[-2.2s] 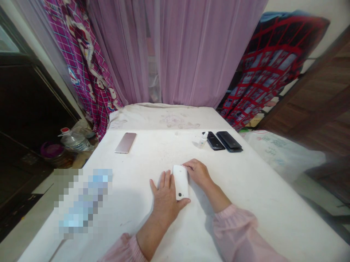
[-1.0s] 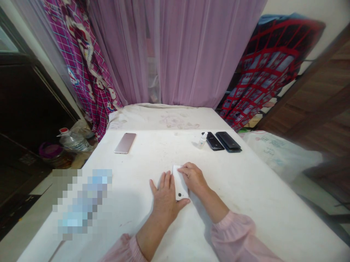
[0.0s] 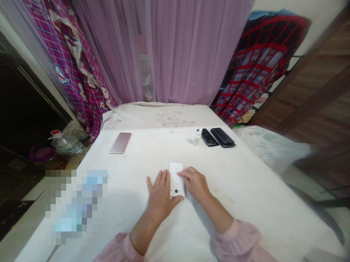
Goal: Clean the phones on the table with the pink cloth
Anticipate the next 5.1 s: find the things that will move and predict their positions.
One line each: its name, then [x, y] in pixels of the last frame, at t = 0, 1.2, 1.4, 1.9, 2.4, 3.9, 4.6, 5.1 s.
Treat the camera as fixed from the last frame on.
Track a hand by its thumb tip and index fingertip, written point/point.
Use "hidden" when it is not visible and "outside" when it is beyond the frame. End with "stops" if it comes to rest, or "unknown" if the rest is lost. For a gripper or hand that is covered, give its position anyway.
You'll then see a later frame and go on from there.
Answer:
white phone: [177, 180] [179, 179] [179, 179] [177, 179] [178, 167] stops
pink cloth: [184, 178] [189, 169] [198, 172] [199, 171] [198, 169] hidden hidden [195, 170]
left hand: [179, 193]/[169, 173] [175, 194]/[170, 174] [165, 188]/[178, 173] [168, 172]/[180, 167] [175, 174]/[168, 161] [167, 182]/[165, 169] [168, 180]/[166, 169] [169, 180]/[167, 168]
right hand: [183, 175]/[176, 175] [187, 160]/[184, 160] [196, 163]/[194, 162] [197, 162]/[196, 160] [199, 161]/[197, 159] [185, 159]/[179, 159] [189, 158]/[182, 158] [198, 170]/[191, 166]

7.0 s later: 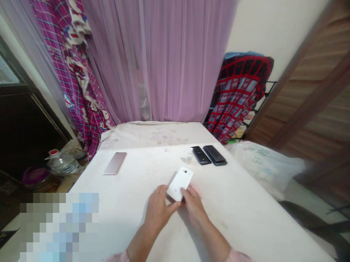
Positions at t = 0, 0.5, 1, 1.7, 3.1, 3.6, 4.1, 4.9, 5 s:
white phone: [180, 183] [192, 166] [199, 154] stops
pink cloth: [197, 192] [197, 192] [197, 192] [197, 192] [200, 190] [185, 188] [178, 188] [165, 181] [160, 183]
rose-gold phone with blue screen: [115, 163] [115, 163] [115, 163] [115, 163] [171, 197] stops
left hand: [175, 202]/[170, 189] [169, 194]/[171, 186] [169, 194]/[171, 187] [140, 176]/[136, 170] [162, 186]/[161, 191] [172, 211]/[169, 187] [172, 209]/[169, 188] [162, 175]/[164, 177] [158, 174]/[159, 178]

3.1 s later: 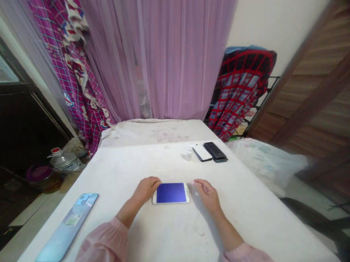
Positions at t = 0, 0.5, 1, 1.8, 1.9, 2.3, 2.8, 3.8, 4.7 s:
pink cloth: [199, 186] [184, 184] [178, 184] [164, 177] [160, 179] [159, 174] [157, 176] [157, 169] [154, 168]
small spray bottle: [189, 154] [189, 154] [189, 154] [189, 154] [189, 154] [190, 152] [184, 161] [182, 162] [187, 152]
left hand: [162, 182]/[161, 187] [172, 206]/[169, 184] [171, 205]/[168, 184] [161, 171]/[163, 174] [158, 170]/[158, 174] [159, 171]/[157, 169] [157, 170]/[155, 172] [155, 169]/[157, 166] [154, 170]/[155, 165]
right hand: [195, 183]/[193, 182] [188, 184]/[183, 183] [181, 184]/[176, 184] [176, 169]/[176, 170] [188, 161]/[190, 159] [186, 154]/[192, 148] [185, 160]/[192, 146] [178, 158]/[178, 149] [180, 151]/[188, 142]

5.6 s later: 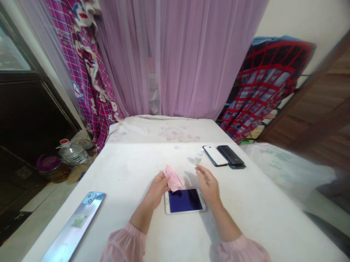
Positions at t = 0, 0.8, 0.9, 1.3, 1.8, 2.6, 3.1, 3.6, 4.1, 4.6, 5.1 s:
pink cloth: [174, 179] [187, 183] [190, 183] [200, 191] [196, 193] [197, 196] [200, 197] [200, 195] [197, 189] [195, 186] [183, 190]
left hand: [171, 173]/[173, 173] [181, 188]/[189, 184] [181, 188]/[187, 183] [189, 218]/[185, 189] [186, 212]/[183, 190] [183, 210]/[182, 189] [183, 210]/[181, 189] [183, 209]/[182, 188] [183, 209]/[182, 189] [183, 210]/[181, 188] [176, 208]/[174, 188]
right hand: [198, 172]/[197, 167] [188, 180]/[184, 182] [192, 181]/[189, 180] [204, 193]/[195, 187] [198, 204]/[190, 194] [200, 201]/[192, 195] [205, 201]/[196, 195] [204, 198]/[196, 193] [201, 193]/[194, 189] [199, 189]/[192, 185] [186, 191]/[179, 187]

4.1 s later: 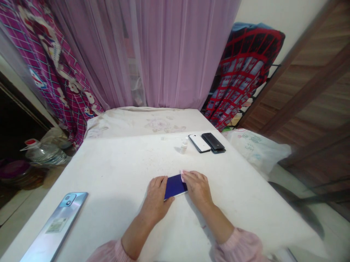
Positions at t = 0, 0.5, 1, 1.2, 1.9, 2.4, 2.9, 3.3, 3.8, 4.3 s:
pink cloth: [183, 176] [181, 174] [170, 178] [178, 177] [185, 178] [171, 180] [167, 180] [191, 178] stops
left hand: [170, 196]/[169, 177] [170, 197]/[168, 177] [164, 196]/[161, 178] [164, 196]/[162, 177] [164, 195]/[161, 178] [164, 194]/[159, 173] [166, 194]/[160, 172] [167, 195]/[162, 175] [176, 194]/[172, 175] [173, 193]/[169, 175]
right hand: [187, 179]/[180, 176] [185, 175]/[179, 173] [173, 179]/[166, 176] [181, 178]/[174, 176] [187, 179]/[180, 176] [175, 181]/[168, 179] [169, 181]/[164, 180] [195, 180]/[189, 176] [190, 181]/[183, 178] [192, 179]/[185, 177]

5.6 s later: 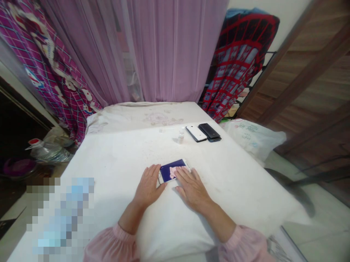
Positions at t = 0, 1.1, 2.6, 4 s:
pink cloth: [174, 172] [181, 165] [165, 178] [158, 175]
right hand: [177, 186]/[174, 173] [179, 177]/[181, 166] [165, 190]/[163, 176] [158, 184]/[155, 176]

